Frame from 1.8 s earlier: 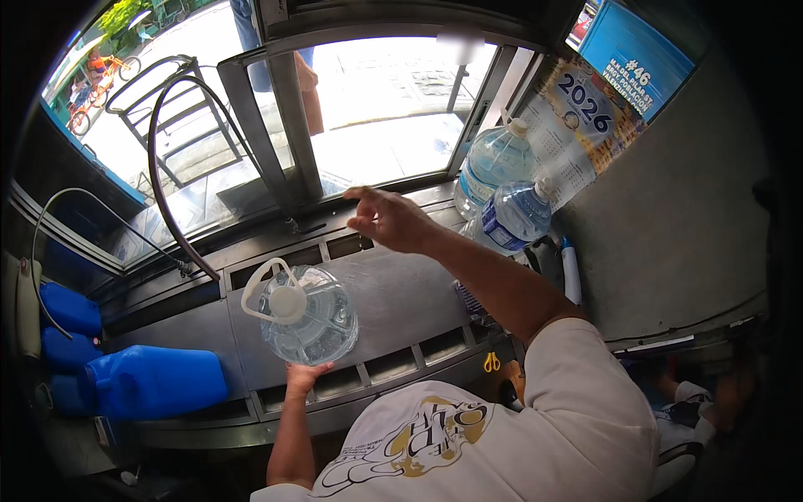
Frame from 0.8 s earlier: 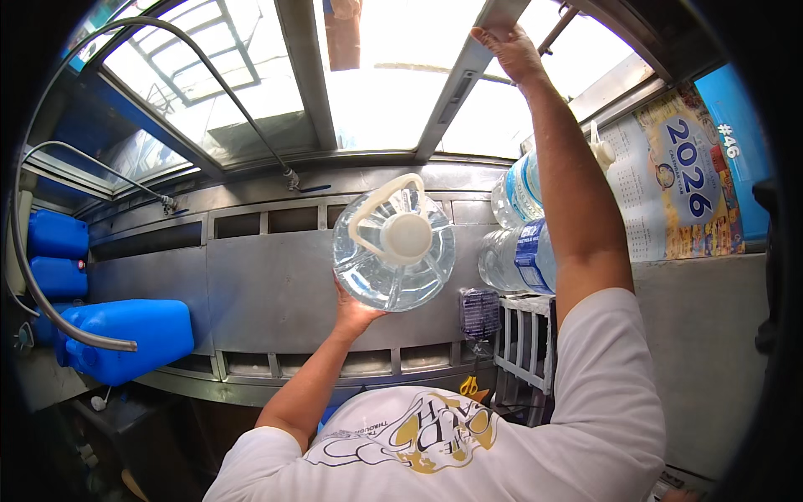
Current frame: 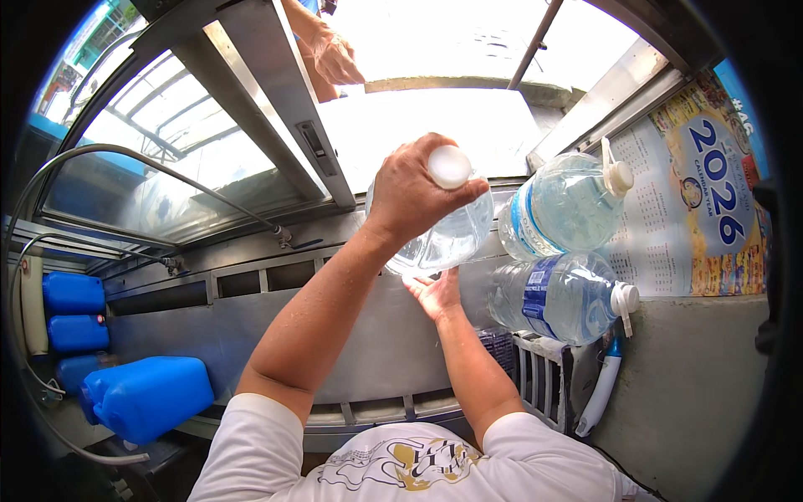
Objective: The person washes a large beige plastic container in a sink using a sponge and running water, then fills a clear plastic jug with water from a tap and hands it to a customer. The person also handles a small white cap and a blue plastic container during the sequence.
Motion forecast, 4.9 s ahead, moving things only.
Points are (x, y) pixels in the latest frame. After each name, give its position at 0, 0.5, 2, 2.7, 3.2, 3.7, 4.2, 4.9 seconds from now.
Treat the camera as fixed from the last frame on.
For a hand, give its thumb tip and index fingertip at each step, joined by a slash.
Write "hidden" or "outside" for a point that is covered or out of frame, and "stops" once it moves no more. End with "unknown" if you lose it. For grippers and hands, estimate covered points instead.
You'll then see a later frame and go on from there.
clear water jug with white cap and handle: (437, 223) (417, 98) hidden hidden hidden hidden hidden hidden
bronze-rimmed coin: hidden hidden (208, 450) (105, 424) (107, 400) stops
left hand: (485, 187)/(448, 153) (442, 44)/(400, 29) (185, 494)/(178, 491) (118, 439)/(114, 437) (112, 404)/(106, 399) stops
right hand: (463, 253)/(435, 253) (452, 136)/(436, 163) (218, 433)/(220, 431) (111, 411)/(112, 411) (112, 389)/(111, 386) (130, 395)/(131, 391) stops

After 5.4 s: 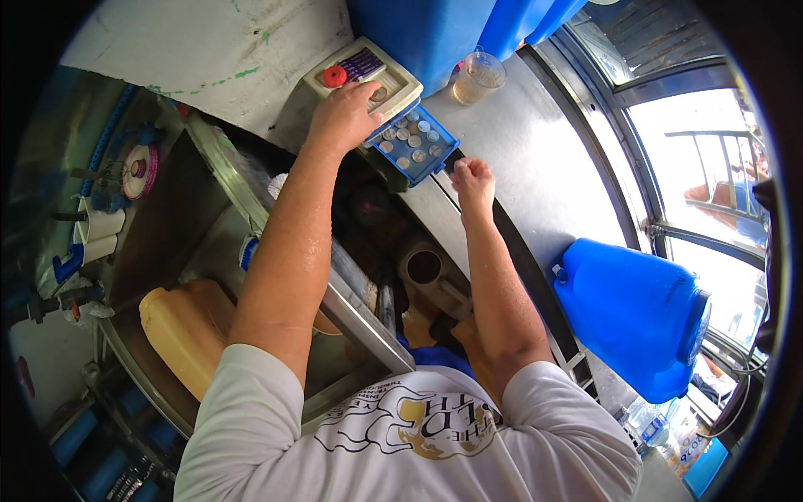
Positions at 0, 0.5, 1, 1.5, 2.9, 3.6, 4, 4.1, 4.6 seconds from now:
small blue coin drawer: (413, 143) (404, 140) (406, 121) (407, 137) stops
small silver coin: (459, 164) hidden hidden hidden (711, 367) hidden hidden hidden hidden
left hand: (377, 114)/(372, 83) (373, 111)/(368, 83) (378, 130)/(381, 70) (377, 143)/(384, 96) (618, 340)/(625, 317) (613, 339)/(624, 321) stops
right hand: (451, 160)/(453, 160) (428, 141)/(432, 144) (410, 121)/(409, 125) (561, 382)/(559, 381) (713, 367)/(713, 365) (733, 315)/(732, 314) (733, 299)/(731, 297) (735, 294)/(732, 292) (719, 363)/(726, 346)

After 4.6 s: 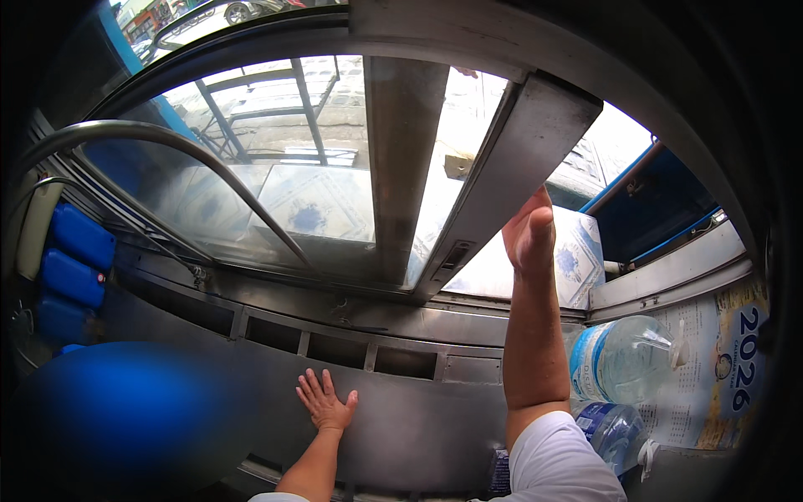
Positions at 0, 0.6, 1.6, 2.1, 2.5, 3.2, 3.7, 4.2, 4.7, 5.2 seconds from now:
metal-framed sliding window: (314, 176) (431, 196) (533, 418) (533, 418) (533, 418) (533, 418) (533, 418) hidden hidden hidden
large blue water container with spigot: (132, 392) (132, 392) (129, 416) (179, 447) (210, 464) (207, 457) (182, 422) (242, 370) (173, 430) (101, 486)
left hand: (356, 394)/(326, 368) (313, 420)/(287, 391) (137, 409)/(97, 394) (228, 458)/(159, 433) (285, 490)/(211, 448) outside/(210, 496) outside outside outside (119, 490)/(124, 500)
right hand: (536, 210)/(508, 157) (599, 282)/(608, 267) outside/(424, 498) outside/(348, 474) (305, 483)/(336, 435) (223, 439)/(206, 414) (184, 369)/(174, 353) (238, 282)/(226, 253) (150, 379)/(157, 360) (94, 448)/(92, 444)

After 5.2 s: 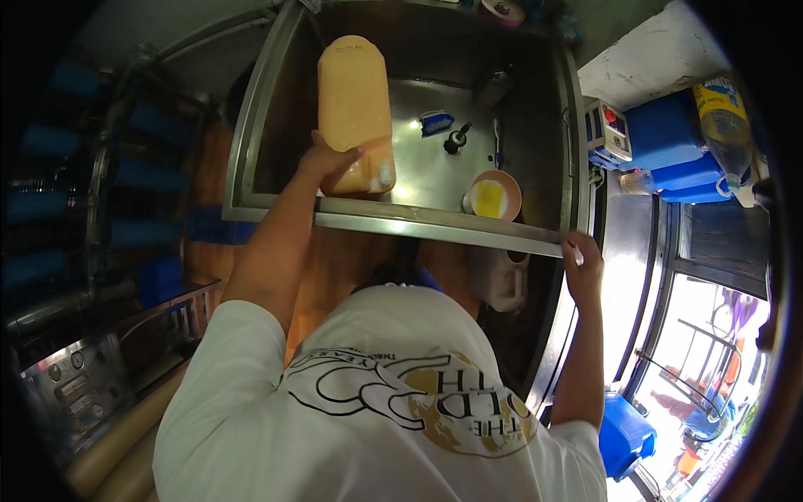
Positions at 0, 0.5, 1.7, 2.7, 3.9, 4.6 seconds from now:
large beige plastic container: (355, 115) (362, 120) (374, 144) (368, 137) stops
yellow and green sponge: (489, 198) (482, 214) (507, 199) (492, 187) (485, 199) (485, 199)
blue and white scrub brush: (435, 123) (435, 123) (435, 123) (435, 123) (424, 121) (459, 156)
left hand: (361, 152)/(309, 134) (335, 130)/(297, 119) (331, 70)/(312, 67) (422, 144)/(414, 116) (405, 137)/(402, 116) (400, 133)/(400, 113)
right hand: (565, 247)/(567, 237) (477, 215)/(482, 200) (496, 201)/(500, 198) (490, 169)/(489, 175) (428, 115)/(426, 107) (447, 157)/(460, 138)

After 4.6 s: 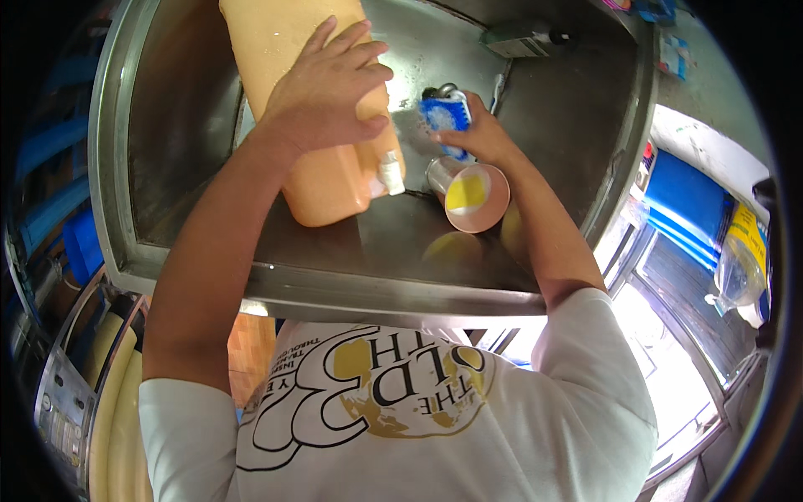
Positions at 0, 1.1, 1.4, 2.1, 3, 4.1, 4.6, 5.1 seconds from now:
large beige plastic container: (316, 100) (307, 50) (313, 54) (319, 56) (318, 69) (318, 81) (319, 74) (313, 73)
blue and white scrub brush: (445, 122) (482, 190) (461, 154) (417, 167) (415, 182) (393, 194) (403, 207) (401, 191)
left hand: (376, 109)/(384, 74) (379, 187)/(374, 143) (384, 174)/(379, 139) (355, 127)/(376, 110) (365, 120)/(392, 100) (357, 121)/(391, 99) (360, 118)/(393, 92) (369, 106)/(402, 71)
right hand: (433, 135)/(456, 102) (472, 185)/(474, 169) (441, 136)/(458, 127) (379, 169)/(410, 152) (394, 187)/(420, 171) (406, 195)/(429, 184) (405, 173)/(424, 170) (417, 162)/(434, 160)

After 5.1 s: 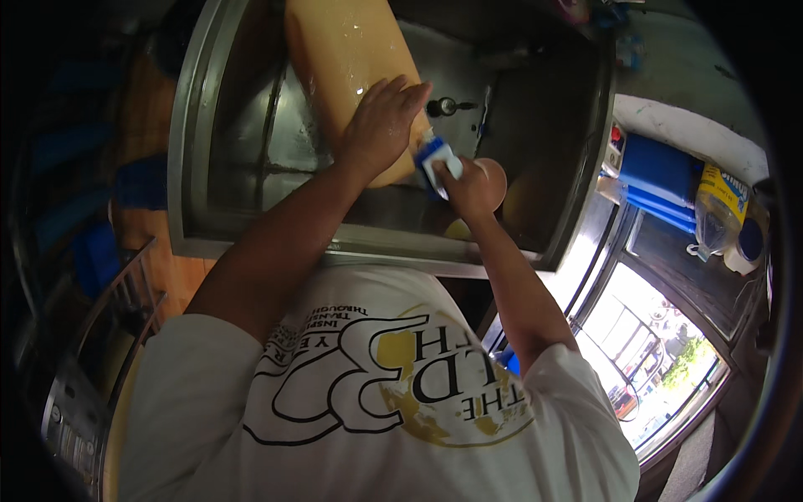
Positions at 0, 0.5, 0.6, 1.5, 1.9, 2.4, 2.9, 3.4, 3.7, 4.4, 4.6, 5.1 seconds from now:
large beige plastic container: (358, 85) (354, 81) (358, 77) (353, 74) (353, 71) (351, 71) (354, 69) (362, 68) (367, 72) (346, 88) (358, 87) (368, 87)
yellow and green sponge: (473, 188) (473, 188) (473, 188) (473, 188) (473, 188) (473, 188) (473, 188) (473, 188) (473, 188) (458, 181) (471, 180) (474, 167)
blue and white scrub brush: (438, 166) (440, 144) (453, 188) (458, 158) (471, 161) (442, 159) (444, 145) (502, 111) (457, 76) stops
left hand: (401, 111)/(425, 85) (407, 109)/(428, 82) (408, 108)/(429, 80) (412, 111)/(430, 86) (410, 112)/(430, 88) (409, 113)/(430, 87) (407, 118)/(429, 89) (396, 116)/(416, 88) (393, 113)/(409, 81) outside outside outside
right hand: (436, 153)/(446, 154) (444, 143)/(455, 151) (446, 155)/(458, 161) (445, 150)/(459, 150) (458, 154)/(471, 159) (449, 155)/(464, 154) (438, 139)/(452, 138) (502, 108)/(517, 111) (467, 159)/(470, 154) (457, 189)/(451, 186) (466, 190)/(467, 188) (478, 163)/(482, 148)

